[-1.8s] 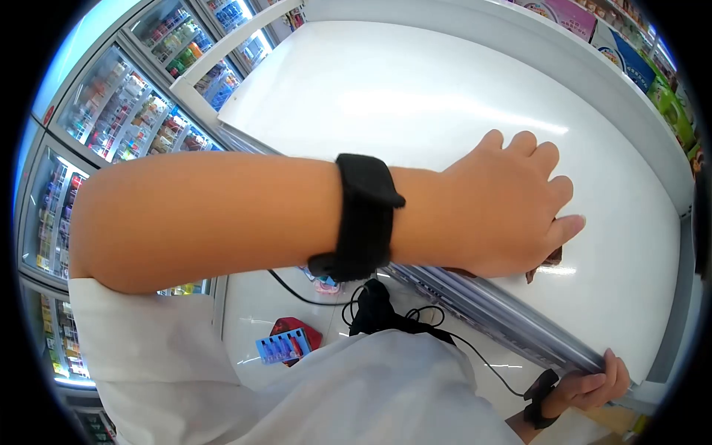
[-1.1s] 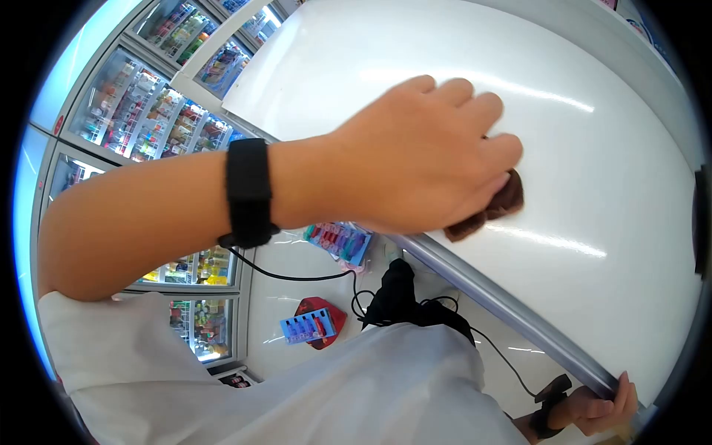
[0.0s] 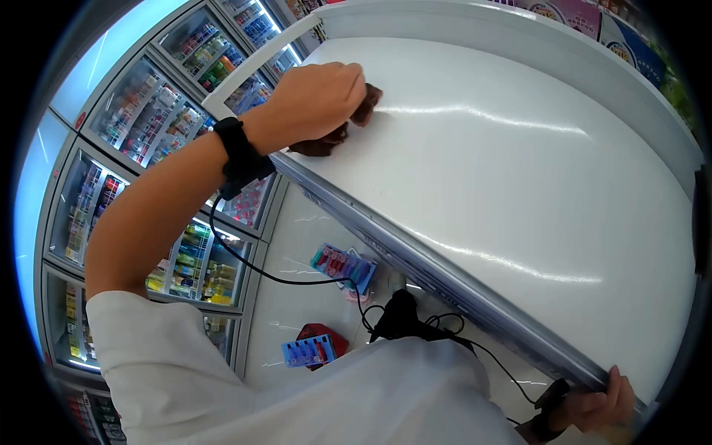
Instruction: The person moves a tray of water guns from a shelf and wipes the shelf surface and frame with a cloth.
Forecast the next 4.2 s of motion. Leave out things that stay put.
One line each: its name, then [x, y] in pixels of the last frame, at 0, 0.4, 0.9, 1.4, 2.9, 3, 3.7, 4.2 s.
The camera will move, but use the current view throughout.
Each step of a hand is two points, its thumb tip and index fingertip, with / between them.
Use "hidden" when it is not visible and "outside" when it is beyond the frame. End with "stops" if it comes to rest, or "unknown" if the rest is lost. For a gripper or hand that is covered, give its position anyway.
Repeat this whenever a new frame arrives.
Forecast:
brown cloth: [343, 125] [493, 227] [419, 167] [340, 118] [272, 118] [272, 117] [291, 116] [329, 126]
left hand: [359, 83]/[347, 84] [501, 196]/[475, 183] [412, 147]/[398, 142] [339, 101]/[330, 103] [219, 121]/[226, 106] [220, 121]/[230, 105] [221, 122]/[237, 108] [221, 124]/[238, 110]
right hand: [606, 398]/[624, 369] [607, 394]/[622, 368] [610, 396]/[618, 364] [608, 394]/[618, 358] [267, 137]/[280, 99] [273, 135]/[284, 96] [301, 124]/[296, 101] [339, 155]/[331, 121]

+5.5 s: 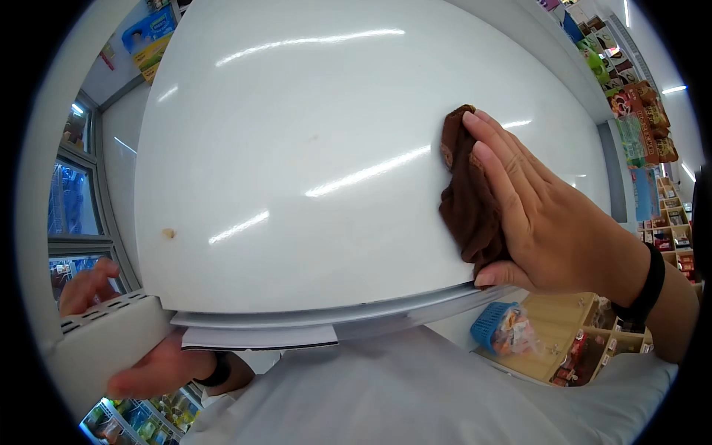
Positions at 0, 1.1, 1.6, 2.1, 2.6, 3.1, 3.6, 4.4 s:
brown cloth: [467, 191] [223, 242] [145, 246] [115, 244] [211, 137] [546, 119] [490, 122] [219, 163]
left hand: [117, 395]/[91, 272] [118, 386]/[90, 283] [113, 385]/[88, 279] [111, 399]/[72, 268] [123, 382]/[54, 290] [108, 377]/[84, 272] [121, 400]/[72, 294] [120, 381]/[87, 290]
right hand: [479, 282]/[476, 139] [290, 306]/[204, 171] [189, 269]/[142, 197] [141, 265]/[126, 221] [195, 114]/[206, 30] [553, 128]/[550, 87] [495, 166]/[492, 68] [281, 200]/[196, 87]

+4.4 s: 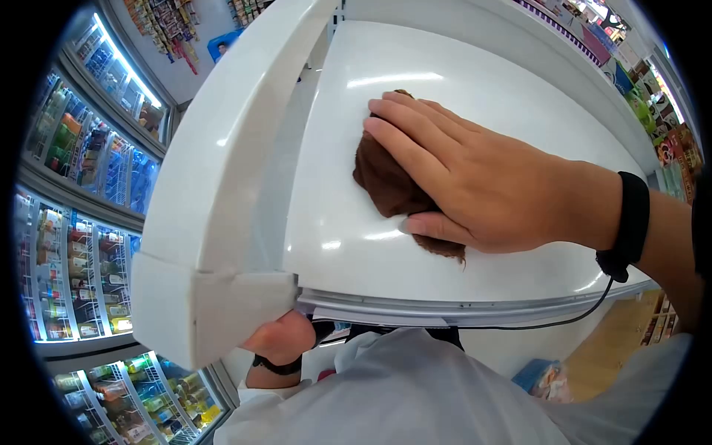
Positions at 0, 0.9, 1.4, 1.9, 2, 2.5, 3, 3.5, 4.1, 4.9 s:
brown cloth: [387, 178] [281, 179] [539, 92] [585, 163] [583, 164] [506, 103] [411, 57] [337, 47] [307, 124] [292, 227]
left hand: [231, 335]/[206, 251] [264, 306]/[175, 225] [252, 302]/[197, 225] [225, 315]/[199, 234] [220, 328]/[210, 238] [247, 342]/[218, 251] [242, 336]/[217, 252] [249, 328]/[219, 252] [254, 321]/[213, 245] [270, 330]/[174, 231]
right hand: [423, 214]/[384, 119] [274, 183]/[270, 159] [555, 86]/[530, 29] [593, 187]/[595, 137] [589, 189]/[591, 135] [517, 127]/[509, 64] [412, 69]/[416, 22] [343, 61]/[348, 26] [298, 121]/[296, 102] [350, 263]/[286, 244]

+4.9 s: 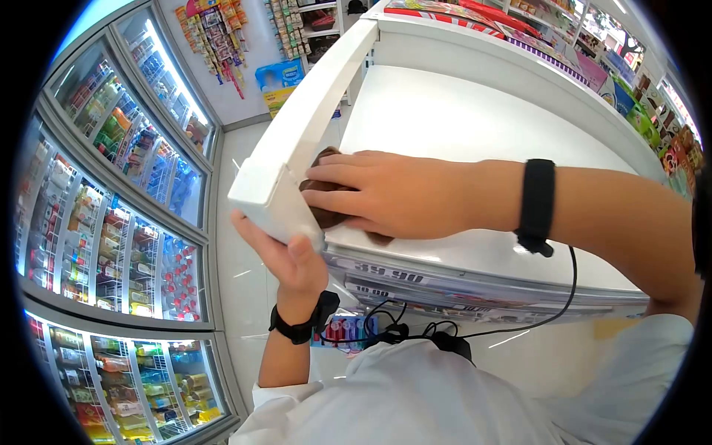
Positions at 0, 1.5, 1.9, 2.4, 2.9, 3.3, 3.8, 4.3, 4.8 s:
brown cloth: [325, 191] [567, 206] [561, 207] [556, 209] [579, 202] [646, 253] [639, 248] [584, 224] [527, 158]
left hand: [298, 244]/[240, 190] [265, 241]/[237, 196] [266, 240]/[240, 196] [262, 239]/[251, 194] [253, 235]/[241, 195] [253, 236]/[246, 196] [254, 237]/[241, 196] [251, 241]/[241, 198] [253, 234]/[250, 194]
right hand: [361, 225]/[319, 199] [585, 183]/[563, 155] [591, 195]/[571, 174] [551, 242]/[575, 223] [594, 202]/[604, 195] [656, 253]/[654, 229] [640, 249]/[643, 233] [594, 235]/[593, 217] [544, 178]/[536, 157]

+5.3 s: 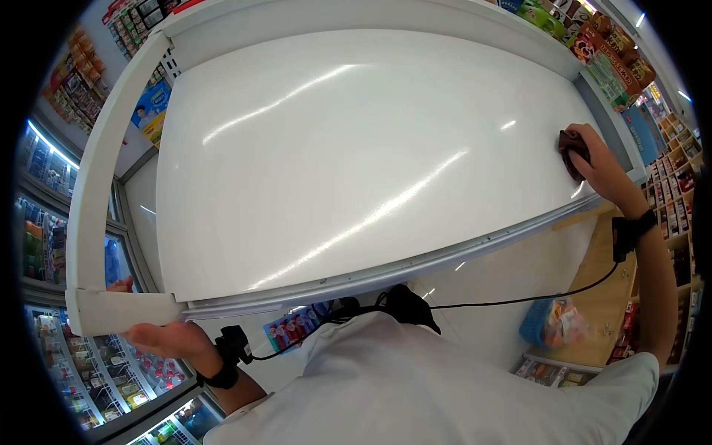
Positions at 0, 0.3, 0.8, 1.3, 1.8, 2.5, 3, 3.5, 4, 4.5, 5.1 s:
brown cloth: [571, 152] [524, 158] [243, 234] [476, 181] [356, 237] [230, 186] [340, 206] [154, 216] [368, 155] [180, 224] [178, 170]
left hand: [125, 334]/[114, 281] [128, 336]/[113, 283] [125, 334]/[113, 284] [132, 323]/[117, 289] [125, 337]/[122, 279] [137, 330]/[118, 284] [131, 342]/[127, 279] [142, 332]/[112, 284] stops
right hand: [575, 153]/[571, 131] [531, 168]/[517, 138] [283, 221]/[254, 205] [498, 188]/[458, 149] [387, 247]/[343, 233] [273, 174]/[210, 163] [363, 203]/[332, 198] [175, 204]/[145, 199] [401, 159]/[346, 133] [193, 219]/[168, 211] [167, 185]/[160, 159]

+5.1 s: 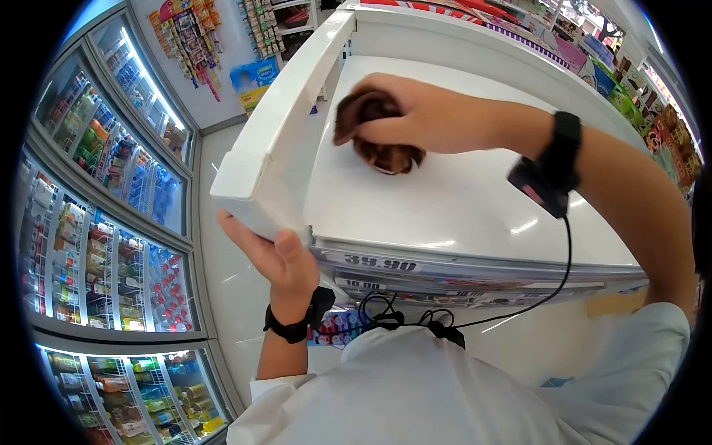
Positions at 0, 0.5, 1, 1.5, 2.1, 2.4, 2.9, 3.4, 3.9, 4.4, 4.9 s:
brown cloth: [374, 128] [442, 163] [425, 167] [370, 228] [324, 213] [316, 202] [367, 105] [522, 109] [498, 122] [488, 137] [393, 123]
left hand: [282, 237]/[237, 184] [280, 241]/[223, 192] [278, 243]/[230, 192] [278, 246]/[244, 196] [282, 245]/[240, 196] [281, 245]/[246, 198] [283, 237]/[252, 185] [281, 241]/[246, 189] [273, 250]/[227, 206] [273, 249]/[244, 207] [271, 252]/[242, 205]
right hand: [368, 133]/[350, 112] [447, 132]/[430, 115] [455, 186]/[439, 143] [397, 231]/[372, 225] [363, 218]/[338, 204] [344, 205]/[335, 189] [396, 96]/[382, 72] [522, 100]/[517, 89] [503, 100]/[486, 97] [493, 119]/[487, 106] [393, 106]/[381, 93]

